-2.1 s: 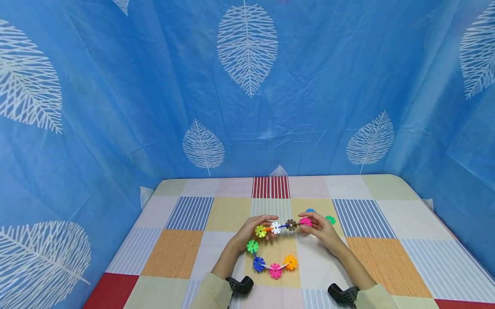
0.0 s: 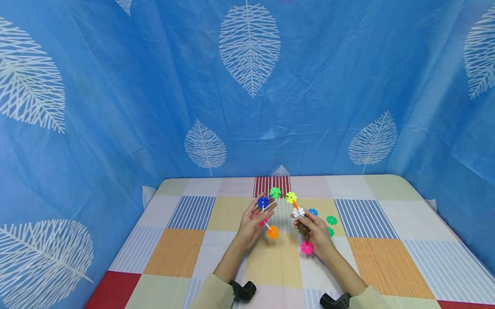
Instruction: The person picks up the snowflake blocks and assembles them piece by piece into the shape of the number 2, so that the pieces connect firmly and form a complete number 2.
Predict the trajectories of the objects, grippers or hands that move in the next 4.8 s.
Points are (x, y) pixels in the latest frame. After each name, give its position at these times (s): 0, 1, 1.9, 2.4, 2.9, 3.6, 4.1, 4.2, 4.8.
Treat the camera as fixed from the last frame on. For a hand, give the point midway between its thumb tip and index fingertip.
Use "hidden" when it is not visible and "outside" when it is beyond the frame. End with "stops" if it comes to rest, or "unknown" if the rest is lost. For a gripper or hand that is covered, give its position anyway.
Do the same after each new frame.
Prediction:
multicolored snowflake block chain: (298, 212) (287, 231) (287, 228) (288, 229) (289, 228) (289, 227) (290, 223) stops
white snowflake block: hidden hidden hidden hidden hidden (315, 232) (300, 236) (294, 237) (291, 240)
left hand: (267, 203) (264, 204) (265, 209) (263, 210) (258, 217) (282, 249) (280, 242) (281, 241) (282, 238)
right hand: (299, 215) (287, 224) (293, 214) (294, 217) (312, 222) (315, 233) (301, 236) (297, 238) (293, 240)

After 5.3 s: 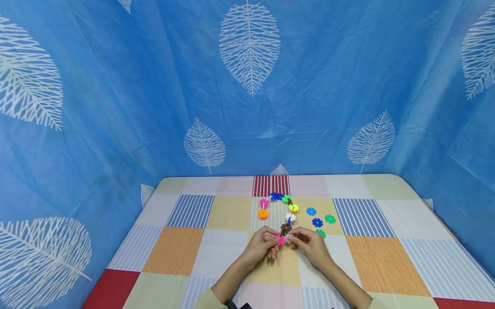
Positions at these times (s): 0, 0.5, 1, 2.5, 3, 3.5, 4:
right hand: (291, 238) (290, 238) (289, 240) (287, 243) (286, 239) (313, 231) (319, 233)

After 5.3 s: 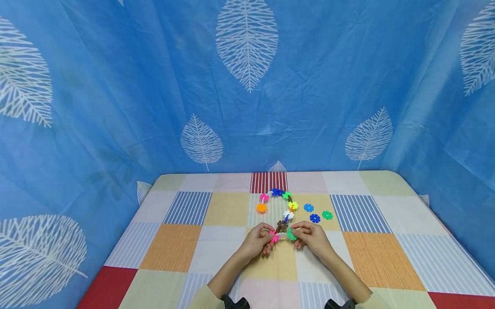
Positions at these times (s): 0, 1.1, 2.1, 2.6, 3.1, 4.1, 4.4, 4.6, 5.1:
dark blue snowflake block: (315, 218) (315, 218) (314, 221) (297, 227) (296, 228) (295, 231) (293, 233) stops
right hand: (293, 232) (292, 229) (314, 222) (301, 226) (300, 231) (300, 235) (297, 236) (296, 237) (322, 212)

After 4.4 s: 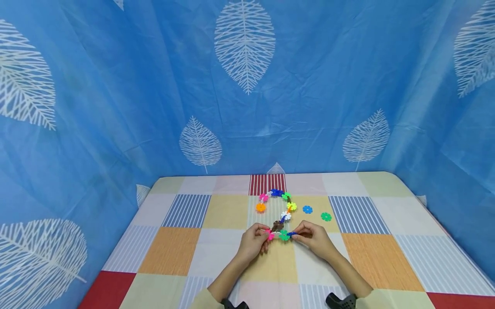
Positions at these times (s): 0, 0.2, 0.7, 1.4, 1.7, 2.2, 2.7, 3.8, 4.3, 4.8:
green snowflake block: (284, 235) (283, 237) (283, 237) hidden hidden hidden hidden (276, 235) stops
green snowflake block: (326, 216) (326, 216) (326, 216) (320, 218) (298, 228) (298, 230) (296, 234) stops
light blue snowflake block: (308, 209) (308, 209) (308, 209) (308, 209) (308, 209) (308, 209) (308, 209) (307, 209) (306, 225) (303, 229)
left hand: (272, 232) (270, 234) (282, 230) (292, 233) (290, 231) (290, 231) (292, 235) (291, 235) stops
right hand: (296, 237) (295, 237) (321, 212) (319, 218) (302, 224) (301, 227) (297, 231) (310, 210) (309, 225) (307, 233)

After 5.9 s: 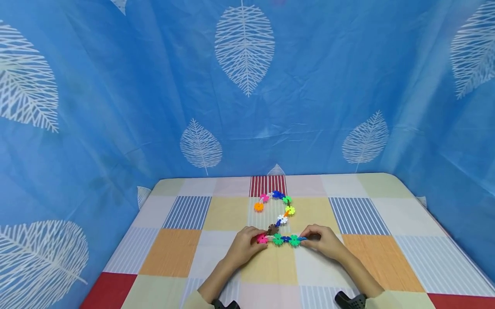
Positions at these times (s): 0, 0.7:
light blue snowflake block: (302, 239) (305, 228)
right hand: (302, 242) (305, 231)

